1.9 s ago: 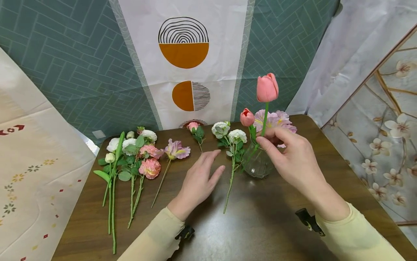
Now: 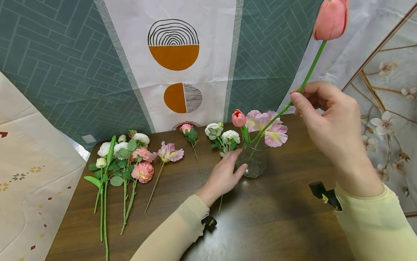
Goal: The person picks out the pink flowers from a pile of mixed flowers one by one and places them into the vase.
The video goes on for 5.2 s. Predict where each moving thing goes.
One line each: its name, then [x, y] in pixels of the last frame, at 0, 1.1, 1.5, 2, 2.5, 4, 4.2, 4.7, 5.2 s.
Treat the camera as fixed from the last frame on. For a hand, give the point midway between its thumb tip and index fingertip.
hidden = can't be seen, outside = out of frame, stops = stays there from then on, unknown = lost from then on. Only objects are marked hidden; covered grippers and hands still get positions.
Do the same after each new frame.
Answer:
pink tulip with long stem: [311, 71] [271, 104] [266, 112] [260, 122] [258, 129] [262, 130] [261, 130] [272, 131] [296, 137]
left hand: [242, 157] [244, 157] [243, 158] [243, 158] [243, 158] [227, 154] [219, 152] [208, 154] [201, 153]
right hand: [292, 96] [266, 120] [261, 125] [258, 134] [258, 137] [258, 137] [260, 136] [264, 140] [264, 144]

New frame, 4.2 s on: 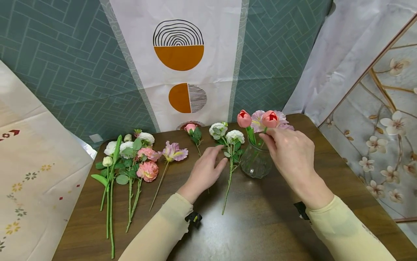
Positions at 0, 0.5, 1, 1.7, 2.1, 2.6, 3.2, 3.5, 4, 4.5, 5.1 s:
pink tulip with long stem: [266, 130] [277, 131] [301, 137] stops
pink rose with leaves: [195, 136] [195, 136] [195, 136] [195, 136] [195, 136] [195, 136] [200, 137] [200, 135] [199, 128] [196, 123] [198, 121]
left hand: [223, 152] [212, 154] [205, 153] [200, 156] [200, 159] [198, 163] [196, 164] [195, 162] [193, 161] [193, 160] [196, 164]
right hand: [264, 136] [269, 140] [268, 144] [248, 155] [238, 164] [235, 167] [233, 170] [232, 169] [232, 170] [229, 167] [224, 163]

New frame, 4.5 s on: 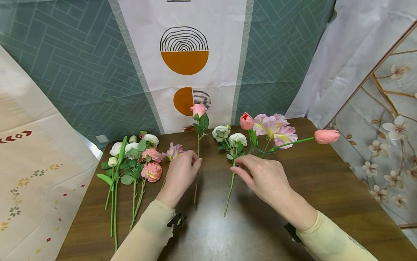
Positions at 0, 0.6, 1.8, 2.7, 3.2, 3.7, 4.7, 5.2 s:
pink rose with leaves: [200, 125] [202, 122] [217, 131] [218, 137] [219, 137] [222, 138] [265, 117] [289, 108]
left hand: [197, 161] [199, 164] [210, 172] [214, 176] [216, 176] [217, 176] [222, 167] [230, 162]
right hand: [232, 168] [227, 163] [215, 153] [215, 156] [217, 158] [219, 158] [254, 140] [275, 131]

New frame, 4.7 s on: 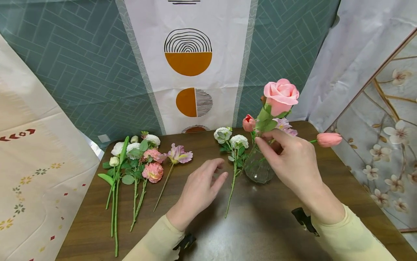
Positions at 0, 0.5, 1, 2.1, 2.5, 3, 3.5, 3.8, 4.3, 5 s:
pink rose with leaves: [268, 119] [293, 110] [309, 104] [324, 86] [311, 90] [289, 107] [276, 119] [271, 123] [267, 127] [266, 122]
left hand: [225, 168] [232, 164] [243, 159] unknown
right hand: [257, 141] [278, 133] [294, 126] [305, 108] [297, 110] [282, 122] [271, 132] [268, 137] [264, 140] [265, 139]

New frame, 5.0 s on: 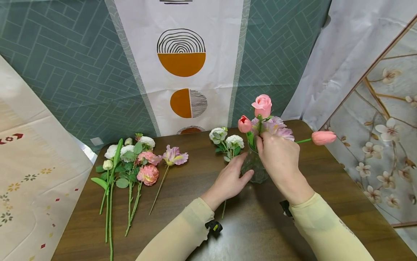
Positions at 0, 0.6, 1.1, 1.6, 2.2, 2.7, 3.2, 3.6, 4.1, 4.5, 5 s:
left hand: [248, 161] [248, 162] [244, 160] [233, 156] [218, 156] [201, 159] [183, 164] [175, 170] [168, 176] [166, 179] [162, 181]
right hand: [260, 139] [259, 141] [259, 137] [258, 137] [249, 142] [235, 153] [219, 163] [214, 167] [211, 170] [207, 171] [197, 174]

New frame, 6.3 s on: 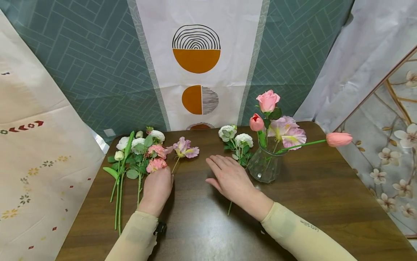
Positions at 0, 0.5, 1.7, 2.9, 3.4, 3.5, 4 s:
pink-purple iris: [181, 153] [191, 143] [204, 134] [206, 136] [207, 135] [208, 135] [221, 135]
left hand: [168, 178] [179, 172] [196, 168] [198, 169] [198, 167] [197, 165] [191, 161]
right hand: [205, 170] [209, 163] [206, 152] [198, 152] [200, 152] [201, 151] [213, 152]

